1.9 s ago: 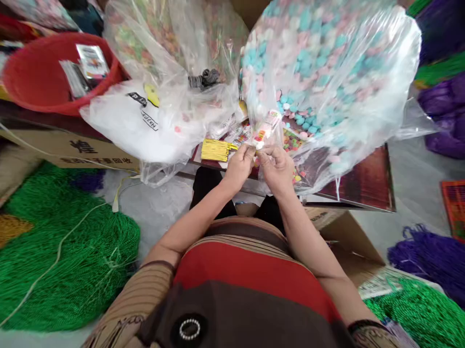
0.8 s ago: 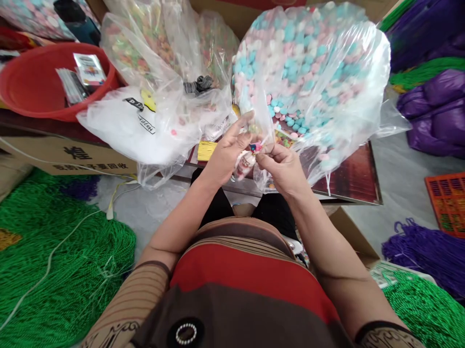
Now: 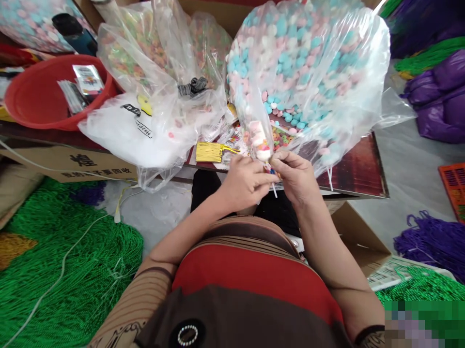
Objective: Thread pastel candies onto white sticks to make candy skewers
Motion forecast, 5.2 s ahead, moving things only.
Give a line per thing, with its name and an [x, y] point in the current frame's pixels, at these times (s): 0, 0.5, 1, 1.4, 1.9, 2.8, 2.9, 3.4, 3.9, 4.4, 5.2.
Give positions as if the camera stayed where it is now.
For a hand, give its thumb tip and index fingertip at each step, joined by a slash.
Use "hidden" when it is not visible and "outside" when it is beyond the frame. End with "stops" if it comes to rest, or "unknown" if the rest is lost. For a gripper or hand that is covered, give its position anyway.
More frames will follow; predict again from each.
wrapped candy skewer: [260, 143] [338, 211] hidden hidden hidden hidden hidden hidden hidden hidden hidden
pastel candy skewer with green candy: hidden hidden hidden hidden [350, 159] [361, 132] [349, 115] [312, 98] [290, 122] [284, 136] [287, 134]
clear printed candy wrapper: hidden hidden hidden hidden hidden [266, 132] [276, 128] [269, 133] [265, 152] [262, 159] [256, 156]
left hand: [267, 180]/[277, 183] [262, 175]/[270, 175] [237, 155]/[244, 155] [226, 147]/[233, 146] [233, 137]/[232, 137] [251, 132]/[250, 137] [258, 139]/[257, 144] [265, 146]/[260, 130] [264, 162]/[259, 163] [256, 161]/[243, 171] [247, 152]/[242, 163]
right hand: [267, 161]/[272, 164] [340, 211]/[343, 212] [351, 190]/[343, 186] [332, 166]/[330, 169] [352, 167]/[350, 175] [321, 155]/[326, 155] [318, 137]/[315, 140] [286, 132]/[295, 142] [270, 156]/[278, 153] [264, 157]/[269, 161] [262, 147]/[269, 162]

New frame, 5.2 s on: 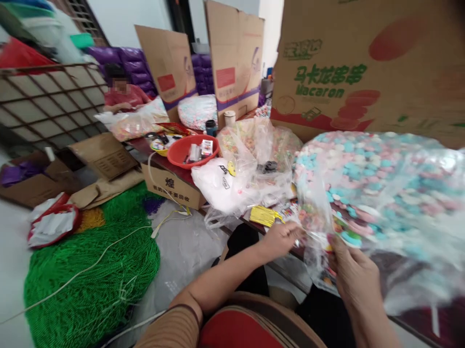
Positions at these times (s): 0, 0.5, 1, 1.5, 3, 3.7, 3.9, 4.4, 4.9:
pastel candy skewer with green candy: [356, 230] [379, 251] [372, 257] [356, 226] [382, 274] [372, 271] [355, 267] [354, 250] [332, 232]
clear printed candy wrapper: [317, 236] [307, 222] [316, 238] [330, 248] [322, 243] [330, 249] [339, 255] [346, 234] [326, 219]
left hand: [308, 228]/[299, 236] [292, 214]/[290, 224] [299, 225]/[295, 234] [329, 247]/[317, 246] [306, 227]/[297, 235] [315, 232]/[302, 241] [324, 237]/[305, 244] [329, 235]/[328, 236] [351, 240]/[329, 238]
right hand: [326, 231]/[331, 249] [394, 276]/[385, 281] [407, 280]/[391, 276] [347, 245]/[347, 255] [430, 299]/[422, 299] [427, 300]/[418, 295] [399, 296]/[388, 290] [372, 279]/[360, 274] [350, 267]/[340, 261]

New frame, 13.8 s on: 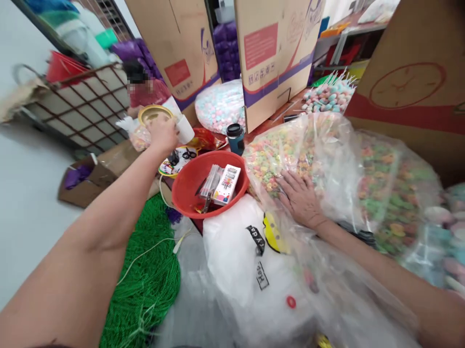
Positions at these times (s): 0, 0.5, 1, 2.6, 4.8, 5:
shallow gold bowl: [155, 118] [260, 170] hidden outside [305, 212] [305, 212]
white plastic cup: [182, 128] [311, 220] hidden hidden hidden hidden
left hand: [186, 133]/[185, 131] [265, 225]/[270, 231] unknown
right hand: [279, 192]/[275, 179] [364, 179]/[321, 162] unknown

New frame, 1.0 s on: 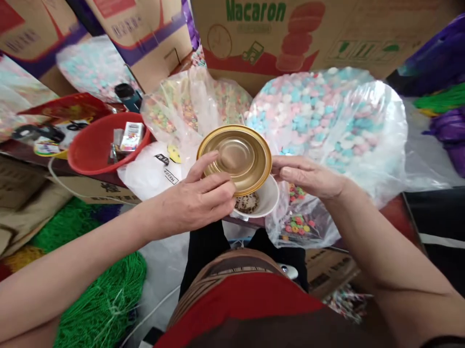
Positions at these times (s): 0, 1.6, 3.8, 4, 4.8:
shallow gold bowl: [235, 159] [223, 207] [188, 134] stops
metal mug with black lid: [31, 140] [31, 140] [31, 140] [31, 140] [1, 149]
left hand: [225, 197]/[228, 200] [219, 229]/[231, 223] unknown

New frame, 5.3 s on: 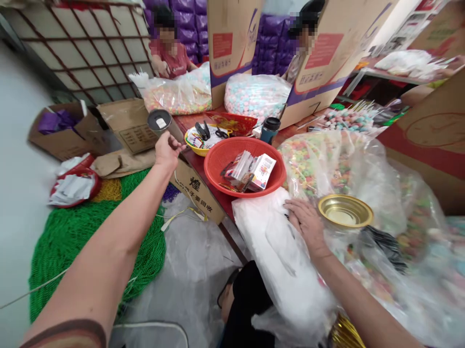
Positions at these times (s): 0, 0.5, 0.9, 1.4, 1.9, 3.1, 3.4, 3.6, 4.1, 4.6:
left hand: [168, 128]/[171, 139] [259, 244]/[242, 271] outside unknown
right hand: [290, 211]/[281, 206] [377, 223]/[329, 195] unknown

